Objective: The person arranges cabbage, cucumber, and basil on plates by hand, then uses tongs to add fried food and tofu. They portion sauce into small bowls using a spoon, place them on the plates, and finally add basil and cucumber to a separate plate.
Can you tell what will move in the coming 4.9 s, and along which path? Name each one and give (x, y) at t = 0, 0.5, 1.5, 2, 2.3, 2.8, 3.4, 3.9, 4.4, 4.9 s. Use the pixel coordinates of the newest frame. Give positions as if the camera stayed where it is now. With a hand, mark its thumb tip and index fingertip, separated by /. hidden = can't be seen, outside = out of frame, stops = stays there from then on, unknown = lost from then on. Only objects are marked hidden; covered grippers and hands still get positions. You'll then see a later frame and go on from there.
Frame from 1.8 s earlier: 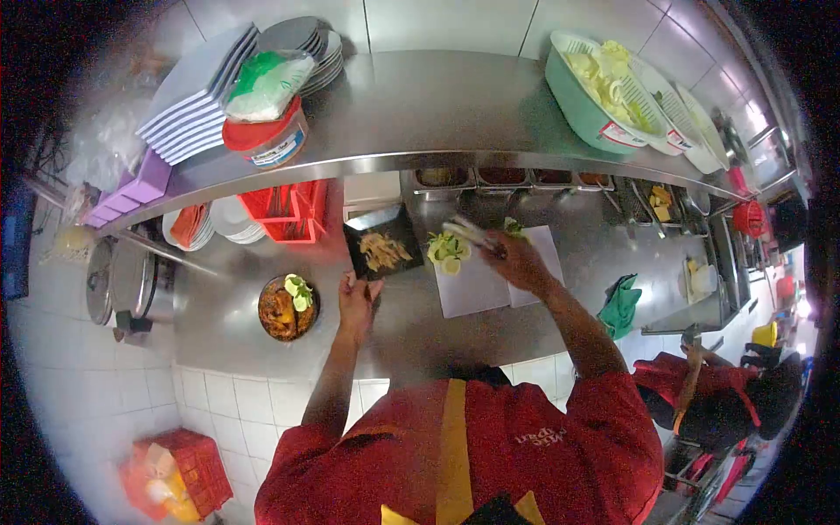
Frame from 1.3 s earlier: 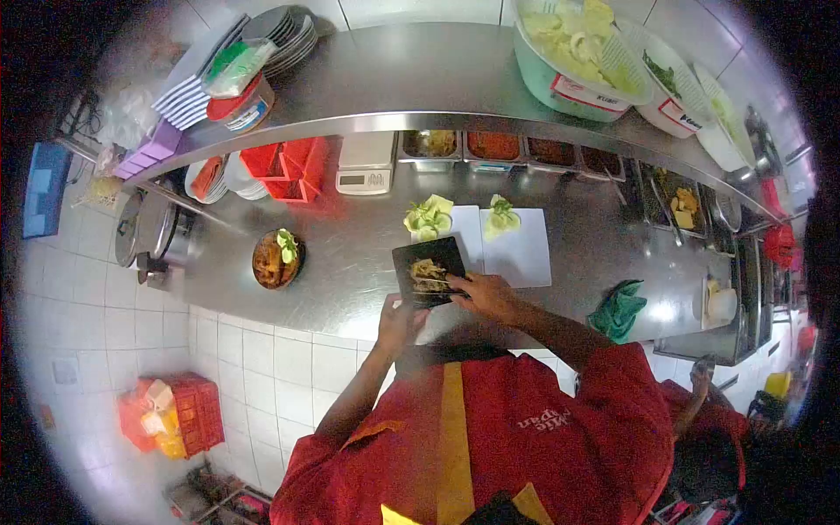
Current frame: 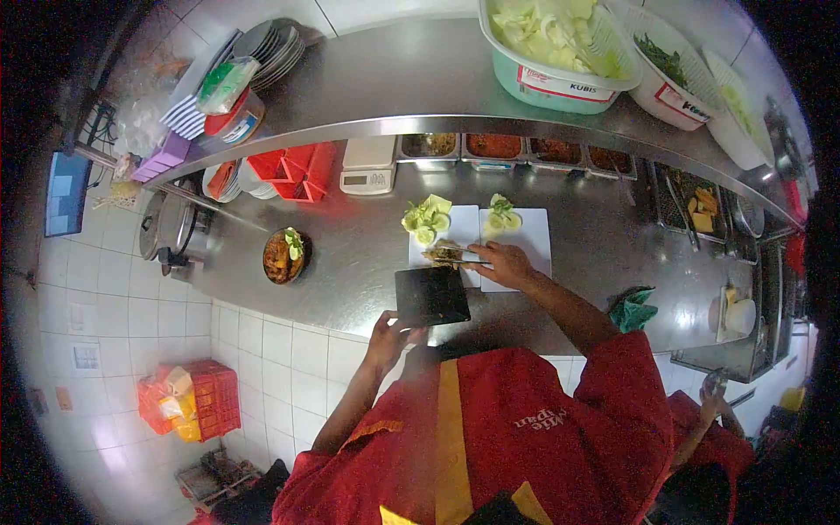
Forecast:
black square tray lid: (432, 295) (426, 299) (383, 287) (383, 286) (387, 284) (385, 285) (385, 285) (381, 285) stops
left hand: (414, 324)/(411, 316) (402, 326)/(398, 318) (358, 312)/(354, 305) (356, 311)/(353, 305) (361, 312)/(357, 304) (358, 308)/(355, 303) (357, 308)/(356, 303) (354, 309)/(352, 304) stops
right hand: (475, 266)/(471, 245) (483, 263)/(485, 247) (479, 269)/(485, 254) (482, 272)/(488, 260) (481, 270)/(485, 253) (479, 267)/(482, 255) (478, 263)/(481, 241) (483, 268)/(486, 254) (470, 265)/(477, 249) (468, 267)/(478, 255)

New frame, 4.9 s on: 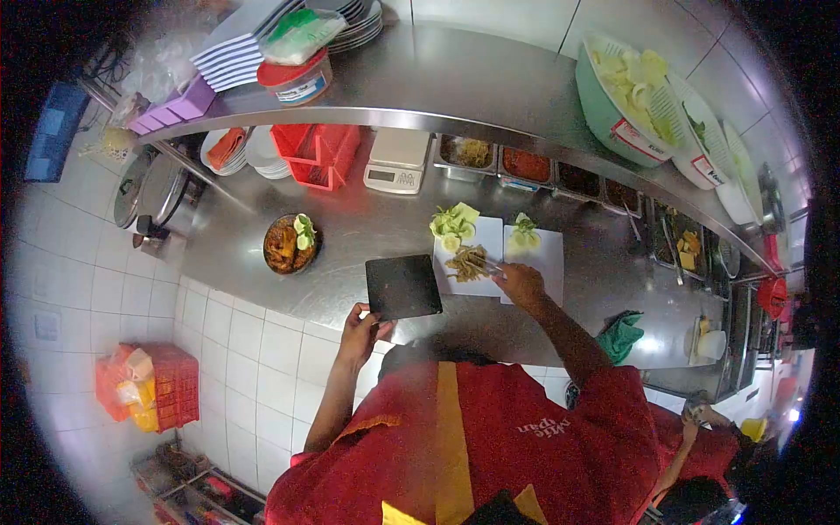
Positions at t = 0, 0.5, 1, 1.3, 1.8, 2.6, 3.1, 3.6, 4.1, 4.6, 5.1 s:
black square tray lid: (403, 287) (388, 194) (398, 161) (455, 168) (452, 164) (459, 159) stops
short metal tongs: (488, 266) (430, 233) (497, 195) (492, 181) hidden hidden hidden hidden hidden hidden hidden
long metal tongs: (672, 252) (672, 252) (672, 252) (672, 252) (672, 252) (672, 252) (672, 252) (672, 252) (658, 248) (701, 278) (693, 264)
left hand: (378, 311)/(374, 305) (360, 216)/(360, 213) (369, 156)/(370, 154) (437, 147)/(441, 143) (428, 148)/(422, 139) (393, 205)/(398, 179) (437, 261)/(438, 249) (408, 265)/(405, 255) (404, 329)/(401, 330) (407, 342)/(401, 339) (412, 361)/(412, 367)
right hand: (495, 278)/(503, 268) (439, 247)/(449, 240) (492, 209)/(504, 210) (483, 178)/(493, 179) (467, 169)/(481, 164) (487, 179)/(509, 175) (547, 279)/(567, 278) (652, 253)/(659, 249) (665, 267)/(668, 265) (703, 283)/(696, 288) (694, 268)/(688, 272)

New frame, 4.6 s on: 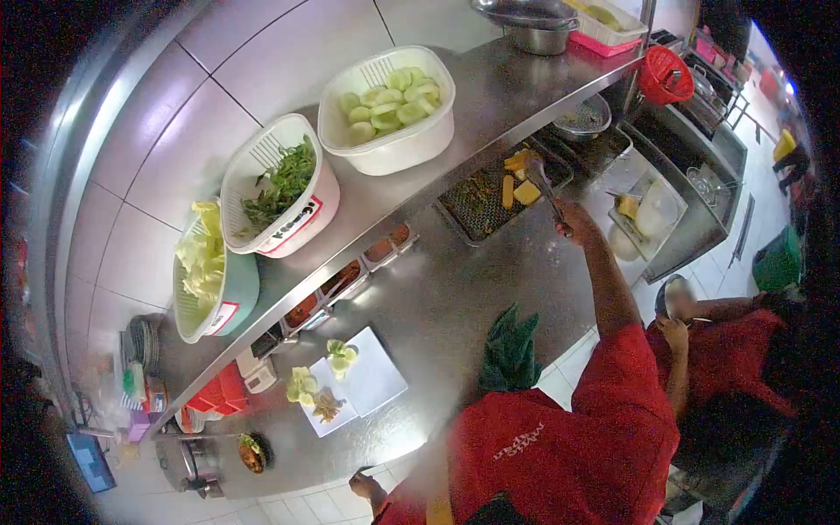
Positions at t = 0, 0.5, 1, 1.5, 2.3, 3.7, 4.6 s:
long metal tongs: (549, 194) (535, 186) (551, 179) (560, 176) (564, 171) (382, 386) (384, 385)
fried egg: (520, 160) (520, 160) (521, 164) (524, 162) (525, 149) (365, 383) (360, 385)
left hand: (361, 466)/(357, 466) (371, 478)/(377, 480) (368, 469)/(372, 470) (370, 468)/(374, 470) (360, 469)/(364, 467) (338, 405)/(337, 403) (334, 403)/(342, 404)
right hand: (557, 195)/(555, 208) (540, 187)/(538, 198) (556, 180)/(556, 192) (572, 171)/(567, 176) (573, 179)/(568, 180) (399, 397)/(409, 399) (406, 396)/(411, 399)

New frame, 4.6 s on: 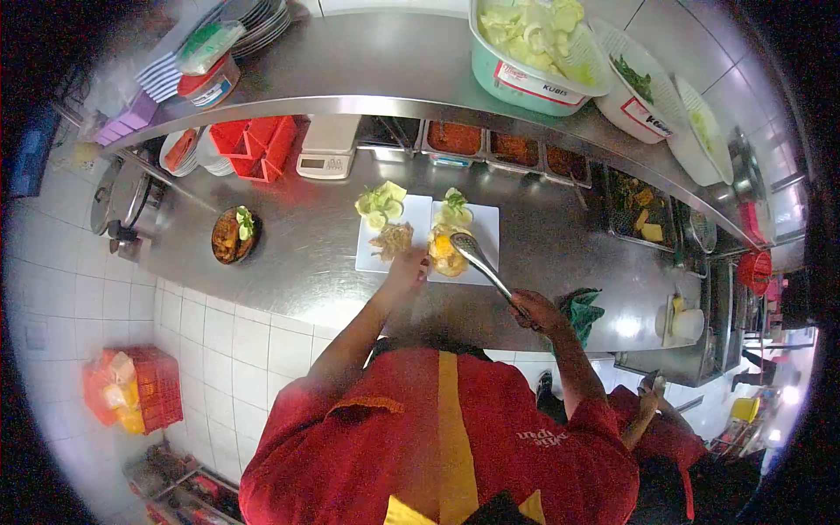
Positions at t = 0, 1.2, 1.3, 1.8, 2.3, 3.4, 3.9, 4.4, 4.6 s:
long metal tongs: (487, 269) (483, 279) (485, 279) (482, 280) (481, 270) (487, 270) (492, 259) (646, 252) (669, 260)
left hand: (428, 250)/(430, 256) (426, 245)/(425, 251) (426, 248)/(426, 251) (432, 242)/(433, 246) (435, 244)/(429, 244) (450, 251)/(431, 236) (455, 257)/(436, 241) (357, 293)/(354, 291) (325, 322)/(327, 326)
right hand: (515, 295)/(508, 300) (502, 289)/(499, 302) (504, 288)/(499, 302) (499, 287)/(494, 298) (500, 290)/(500, 298) (507, 288)/(511, 297) (513, 277)/(513, 289) (649, 275)/(642, 279) (666, 270)/(662, 276)

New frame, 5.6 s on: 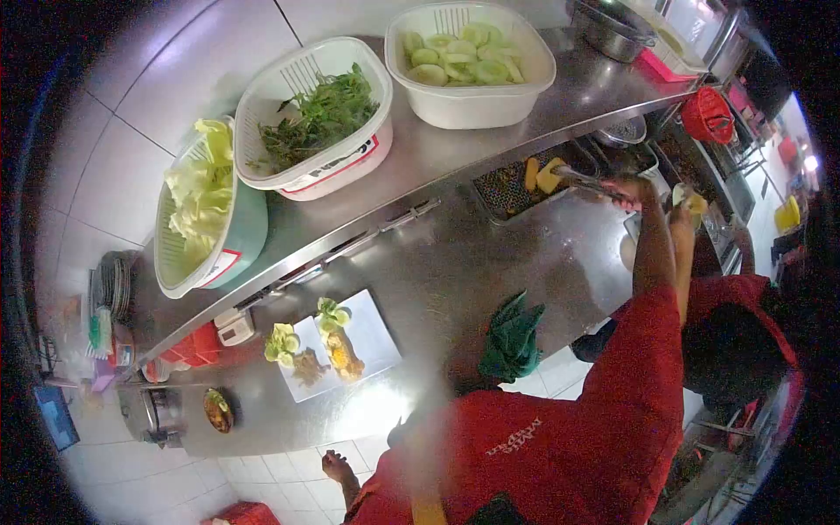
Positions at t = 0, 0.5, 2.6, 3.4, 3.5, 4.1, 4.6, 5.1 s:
long metal tongs: (591, 185) (569, 178) (510, 270) (386, 362) (378, 366) (389, 372) (399, 361) (487, 273)
yellow tofu pieces: (550, 175) (532, 168) (481, 242) (361, 342) (356, 344) stops
left hand: (326, 448)/(332, 448) (327, 450)/(334, 451) (337, 439)/(348, 440) (342, 449)/(345, 450) (341, 447)/(344, 448) (328, 424)/(334, 417) (336, 371)/(326, 361) (340, 367)/(334, 356)
right hand: (601, 180)/(604, 196) (589, 179)/(583, 192) (533, 311)/(536, 319) (413, 382)/(426, 388) (404, 390)/(414, 389) (413, 389)/(428, 397) (429, 373)/(435, 369) (506, 302)/(512, 307)

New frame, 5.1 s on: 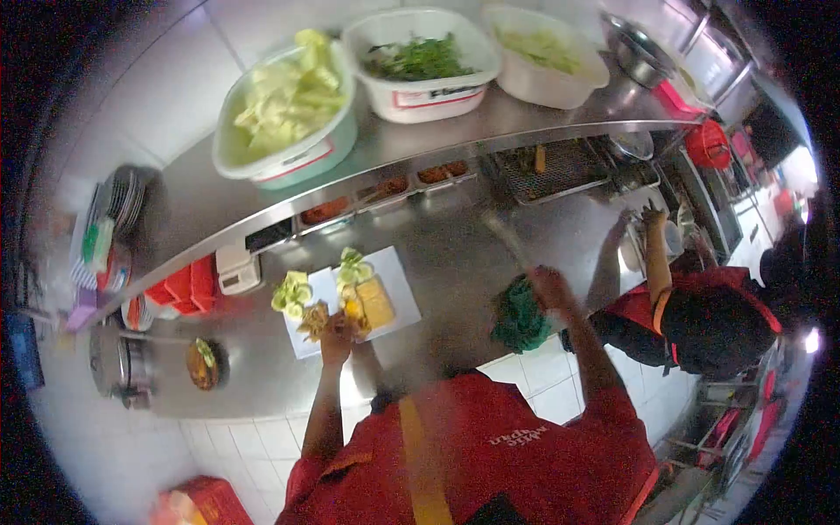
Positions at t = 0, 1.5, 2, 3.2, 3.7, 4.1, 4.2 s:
long metal tongs: (512, 244) (447, 307) (421, 326) (561, 174) (558, 167) (574, 193) (544, 218)
golden fried tempeh slice: (539, 159) (410, 269) (389, 287) (390, 295) stops
golden fried tempeh slice: hidden hidden hidden hidden hidden (544, 159) (509, 186)
left hand: (354, 323)/(349, 310) (345, 318)/(337, 309) (347, 317)/(337, 309) (349, 314)/(345, 307) (331, 335)/(321, 325) (328, 323)/(322, 317) (326, 322)/(320, 313)
right hand: (527, 271)/(530, 278) (474, 338)/(487, 332) (440, 356)/(453, 345) (563, 181)/(559, 188) (564, 169)/(557, 173) (584, 212)/(579, 217) (566, 241)/(562, 245)

